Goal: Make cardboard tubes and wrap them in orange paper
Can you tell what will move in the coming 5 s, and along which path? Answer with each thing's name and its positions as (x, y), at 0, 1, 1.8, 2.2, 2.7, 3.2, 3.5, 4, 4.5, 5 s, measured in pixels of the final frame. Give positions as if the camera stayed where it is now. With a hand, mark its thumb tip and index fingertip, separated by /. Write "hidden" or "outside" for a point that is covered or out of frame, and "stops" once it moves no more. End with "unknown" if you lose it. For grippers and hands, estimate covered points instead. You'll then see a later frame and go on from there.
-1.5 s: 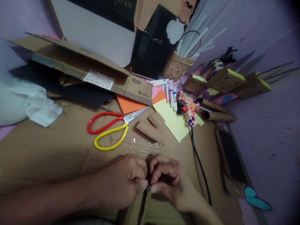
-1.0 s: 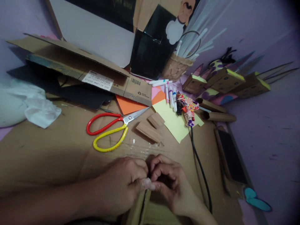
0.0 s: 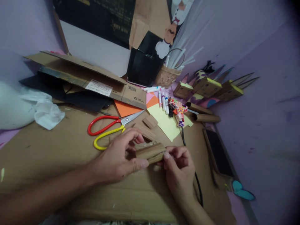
short brown cardboard tube: (151, 154) (143, 175) (143, 189) (142, 187) (145, 189) (146, 193) (146, 192) (149, 190) (146, 188) (145, 187)
left hand: (147, 161)/(144, 144) (136, 175)/(147, 160) (142, 172)/(139, 174) (137, 171)/(134, 174) (145, 165)/(143, 169) (145, 173)/(141, 174) (144, 171)/(140, 171) (145, 172)/(142, 173) (147, 173)/(143, 178) (146, 173)/(144, 182)
right hand: (165, 154)/(174, 160) (148, 170)/(147, 159) (146, 176)/(141, 180) (147, 174)/(144, 181) (148, 172)/(148, 182) (148, 175)/(151, 185) (149, 173)/(153, 184) (146, 185)/(147, 182) (149, 195)/(153, 192) (147, 190)/(146, 192)

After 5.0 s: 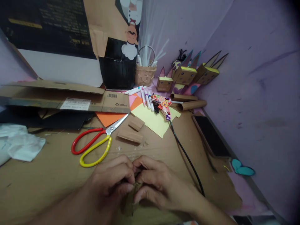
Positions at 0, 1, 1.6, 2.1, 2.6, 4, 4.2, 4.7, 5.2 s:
short brown cardboard tube: (131, 197) (140, 156) (132, 163) (134, 163) (136, 158) hidden (123, 155) (135, 164) (130, 170)
left hand: (131, 181)/(129, 192) (130, 159)/(128, 159) (127, 159)/(124, 163) (128, 166)/(124, 170) (126, 169)/(121, 150) unknown
right hand: (134, 200)/(135, 202) (146, 160)/(144, 154) (140, 170)/(132, 165) (140, 171)/(147, 173) (146, 158)/(145, 152) (157, 156)/(151, 164) (159, 163)/(152, 147) (133, 182)/(141, 157) (134, 187)/(139, 187)

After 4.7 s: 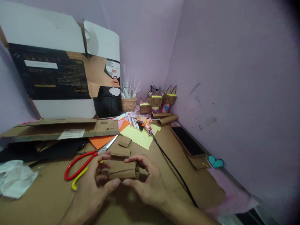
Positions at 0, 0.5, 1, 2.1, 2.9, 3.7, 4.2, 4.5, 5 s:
short brown cardboard tube: (124, 171) (120, 176) (113, 180) (118, 164) (116, 161) (116, 163) (115, 177) stops
short brown cardboard tube: (120, 152) (120, 152) (120, 152) (130, 158) (128, 158) (130, 158) (131, 156) (127, 159) (123, 163)
left hand: (119, 174)/(111, 161) (122, 183)/(126, 165) (114, 187)/(124, 165) (122, 173)/(122, 166) (121, 168)/(123, 155) (119, 166)/(118, 160) (118, 165)/(120, 161) (118, 167)/(119, 168) (115, 168)/(107, 181)
right hand: (122, 184)/(128, 161) (123, 185)/(127, 187) (119, 200)/(121, 187) (121, 175)/(125, 161) (121, 165)/(122, 158) (126, 154)/(130, 151) (127, 154)/(128, 157) (123, 161)/(122, 157) (122, 163)/(121, 167)

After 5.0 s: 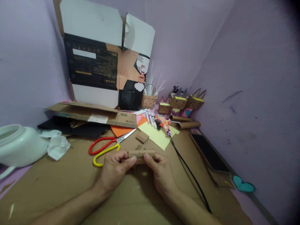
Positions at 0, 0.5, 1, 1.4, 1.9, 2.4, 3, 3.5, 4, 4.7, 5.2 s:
short brown cardboard tube: (134, 167) (134, 167) (135, 150) (141, 151) (148, 146) (143, 154) (153, 148) (144, 152) (131, 150) (136, 154) (140, 154)
short brown cardboard tube: (142, 156) (155, 149) (149, 160) (151, 161) stops
left hand: (137, 158)/(129, 168) (131, 150)/(127, 156) (133, 155)/(133, 146) (132, 155)/(140, 150) (131, 147)/(129, 142) (139, 155)/(130, 166) (111, 137)/(113, 144) (139, 156)/(140, 151) (127, 148)/(125, 157) (129, 146)/(123, 158) (138, 159)/(138, 154)
right hand: (143, 155)/(141, 159) (158, 147)/(158, 148) (149, 153)/(156, 148) (150, 148)/(153, 152) (153, 146)/(149, 153) (141, 156)/(141, 150) (158, 146)/(153, 145) (148, 150)/(143, 152) (159, 145)/(159, 150) (168, 145)/(172, 159) (164, 142)/(160, 145)

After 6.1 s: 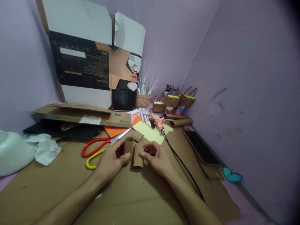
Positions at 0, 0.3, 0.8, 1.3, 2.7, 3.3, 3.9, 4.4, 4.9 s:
short brown cardboard tube: (138, 156) (139, 155) (142, 152) (141, 154) (139, 150) (142, 149) (129, 166) (122, 190) (134, 191)
left hand: (133, 153)/(133, 142) (132, 152)/(133, 143) (131, 161)/(135, 151) (130, 161)/(136, 150) (130, 150)/(122, 164) (126, 150)/(124, 152) (121, 171)/(122, 175) (123, 198)/(107, 183) (137, 195)/(133, 197)
right hand: (140, 153)/(143, 149) (136, 157)/(137, 145) (134, 161)/(137, 149) (130, 166)/(137, 155) (138, 155)/(141, 147) (141, 157)/(145, 147) (140, 171)/(138, 155) (135, 162)/(149, 178) (135, 193)/(137, 191)

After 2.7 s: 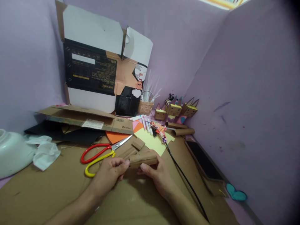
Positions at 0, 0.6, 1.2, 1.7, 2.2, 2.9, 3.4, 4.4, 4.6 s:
short brown cardboard tube: (143, 160) (145, 159) (132, 178) (124, 209) (136, 211) (139, 215) (139, 216) (138, 170) (142, 168)
left hand: (133, 159)/(123, 174) (129, 159)/(127, 161) (123, 182)/(124, 187) (123, 214)/(108, 195) (139, 211)/(134, 213) (141, 204)/(124, 208) (139, 208)/(122, 206) (131, 166)/(122, 184) (135, 170)/(129, 186)
right hand: (141, 166)/(144, 157) (145, 167)/(148, 157) (143, 183)/(141, 165) (138, 172)/(151, 191) (137, 208)/(138, 206) (142, 219)/(148, 223) (143, 220)/outside (146, 165)/(140, 155) (139, 175)/(139, 164)

